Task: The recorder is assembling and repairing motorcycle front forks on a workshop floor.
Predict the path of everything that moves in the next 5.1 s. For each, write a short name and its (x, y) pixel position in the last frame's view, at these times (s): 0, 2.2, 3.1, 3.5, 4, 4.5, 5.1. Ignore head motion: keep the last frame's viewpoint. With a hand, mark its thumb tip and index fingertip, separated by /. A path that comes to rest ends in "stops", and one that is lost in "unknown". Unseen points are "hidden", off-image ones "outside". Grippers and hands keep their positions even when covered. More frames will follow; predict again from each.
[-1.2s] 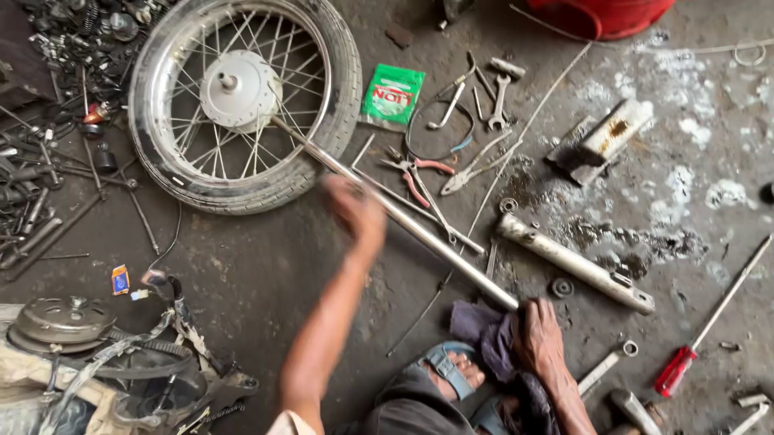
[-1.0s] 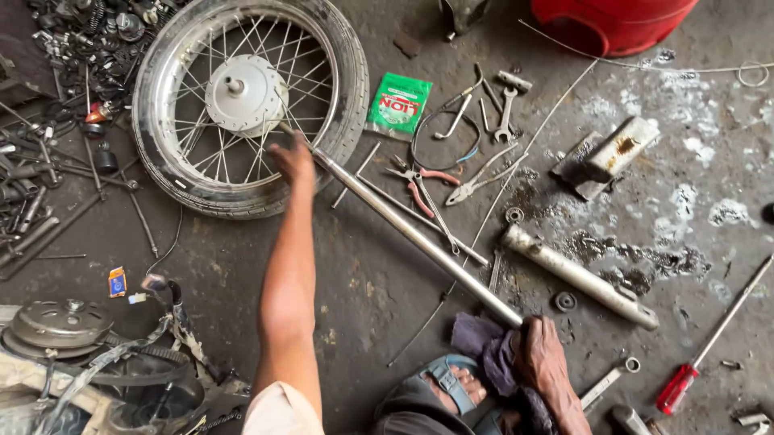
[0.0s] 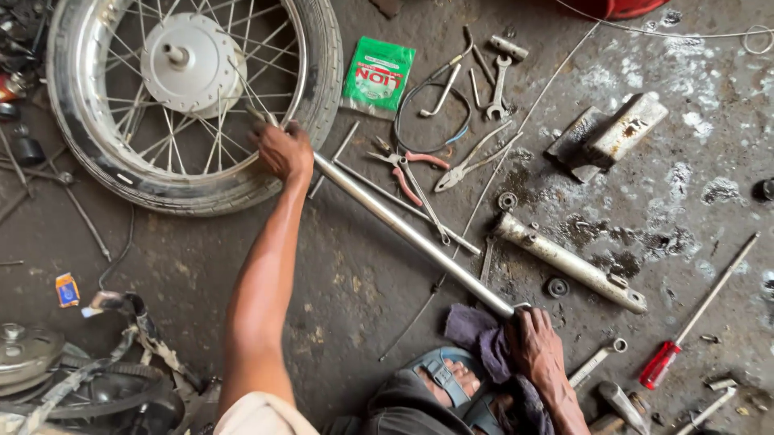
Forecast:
chrome inner fork tube with damper rod: (393, 222) hidden (418, 248) stops
grey outer fork leg: (568, 262) (568, 262) (568, 262) (620, 296) (633, 309) (651, 337) (725, 354)
purple rag: (481, 338) outside stops
right hand: (509, 327)/(517, 313) outside outside outside outside outside outside

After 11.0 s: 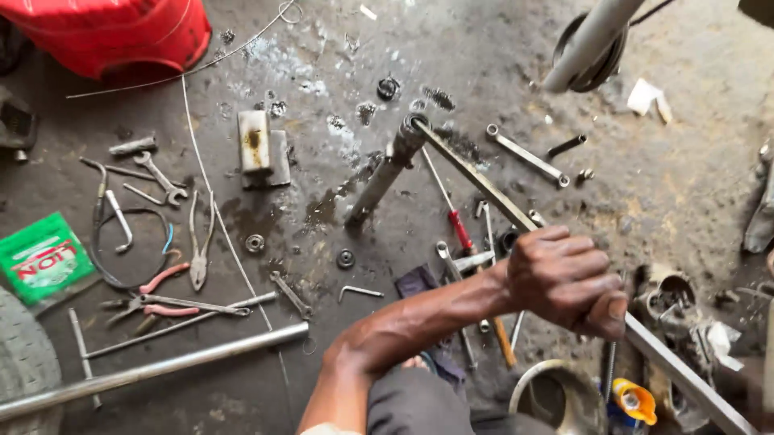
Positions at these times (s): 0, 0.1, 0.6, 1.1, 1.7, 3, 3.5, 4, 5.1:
grey outer fork leg: (385, 176) (385, 176) (385, 176) (385, 176) (385, 176) (404, 287) (390, 277) (411, 283) (395, 338)
long flat metal pry bar: (520, 217) (523, 229) (516, 252) (442, 314) (427, 199) (443, 170) stops
left hand: (626, 313)/(604, 283) (634, 331)/(606, 291) (609, 331)/(589, 313) (452, 312)/(436, 309) (320, 107)/(287, 87) (396, 305)/(391, 266) (394, 307)/(379, 265) (426, 344)/(415, 318) (404, 356)/(393, 316)
right hand: (740, 362)/(747, 330) (713, 370)/(723, 337) (619, 408)/(636, 370) (510, 360)/(531, 285) (440, 275)/(446, 265) (381, 319)/(405, 258) (374, 308)/(393, 245) (409, 336)/(413, 254) (426, 371)/(423, 283)

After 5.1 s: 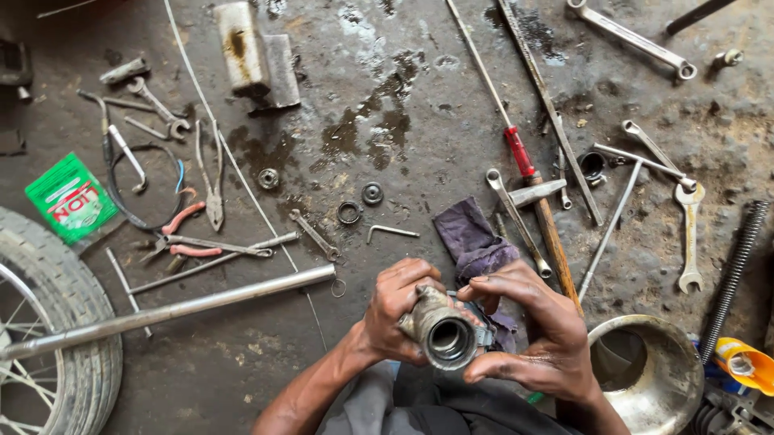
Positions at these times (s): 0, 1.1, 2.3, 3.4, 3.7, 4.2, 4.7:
chrome inner fork tube with damper rod: (167, 312) (167, 312) (167, 312) (167, 312) (81, 314) (99, 300) (112, 271)
grey outer fork leg: (439, 329) (329, 264) (400, 133) (375, 102) stops
long flat metal pry bar: (550, 111) (550, 111) (550, 111) (505, 77) (476, 117) (439, 168) (420, 245)
left hand: (450, 339)/(441, 295) (396, 297)/(389, 283) (170, 236)/(149, 225) (48, 311)/(64, 322) outside outside outside
right hand: (467, 384)/(478, 281) (411, 334)/(389, 297) (474, 165)/(484, 146) (516, 132)/(531, 115) (519, 77)/(503, 67) (515, 225)/(512, 210) (460, 261)/(484, 268)

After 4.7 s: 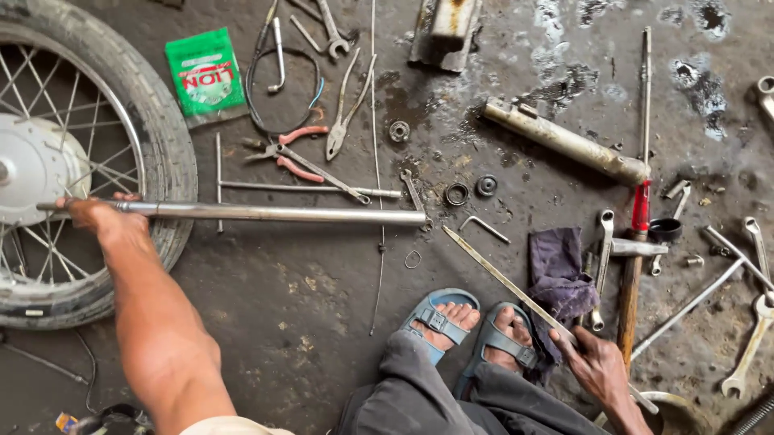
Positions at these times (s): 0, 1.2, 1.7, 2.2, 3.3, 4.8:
chrome inner fork tube with damper rod: (260, 214) (257, 248) (395, 192) (563, 123) (720, 136) (564, 241)
left hand: (54, 207)/(91, 199) outside/(14, 153) unknown
right hand: (556, 335)/(577, 353) (555, 325)/(573, 334) (559, 256)/(523, 244) (579, 220)/(556, 199) outside (704, 269)/(693, 273)

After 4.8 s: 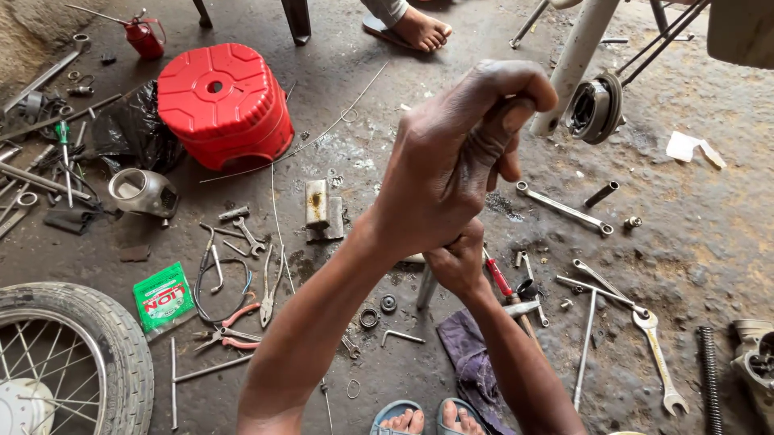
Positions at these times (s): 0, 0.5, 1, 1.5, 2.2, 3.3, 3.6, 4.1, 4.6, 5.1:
chrome inner fork tube with damper rod: (428, 288) (415, 285) hidden hidden (475, 121) (506, 240) (512, 234) (516, 236) (497, 238) (484, 248)
grey outer fork leg: (412, 257) (412, 257) (412, 257) (412, 257) (393, 231) outside (756, 74) (707, 100) (640, 89) (603, 105)
left hand: (526, 108)/(538, 103) (493, 83)/(513, 126) (473, 100)/(495, 133) (422, 115)/(472, 173) (479, 157)/(510, 139) (544, 251)/(526, 253) (542, 252)/(530, 248) (543, 251)/(530, 250) (534, 248)/(524, 251) (527, 258)/(527, 252)
right hand: (419, 233)/(419, 238) (411, 247)/(411, 250) (420, 265)/(419, 250) (425, 260)/(418, 245) (435, 239)/(439, 223) outside outside (715, 69)/(701, 50) (589, 100)/(604, 73) (513, 182)/(527, 136)

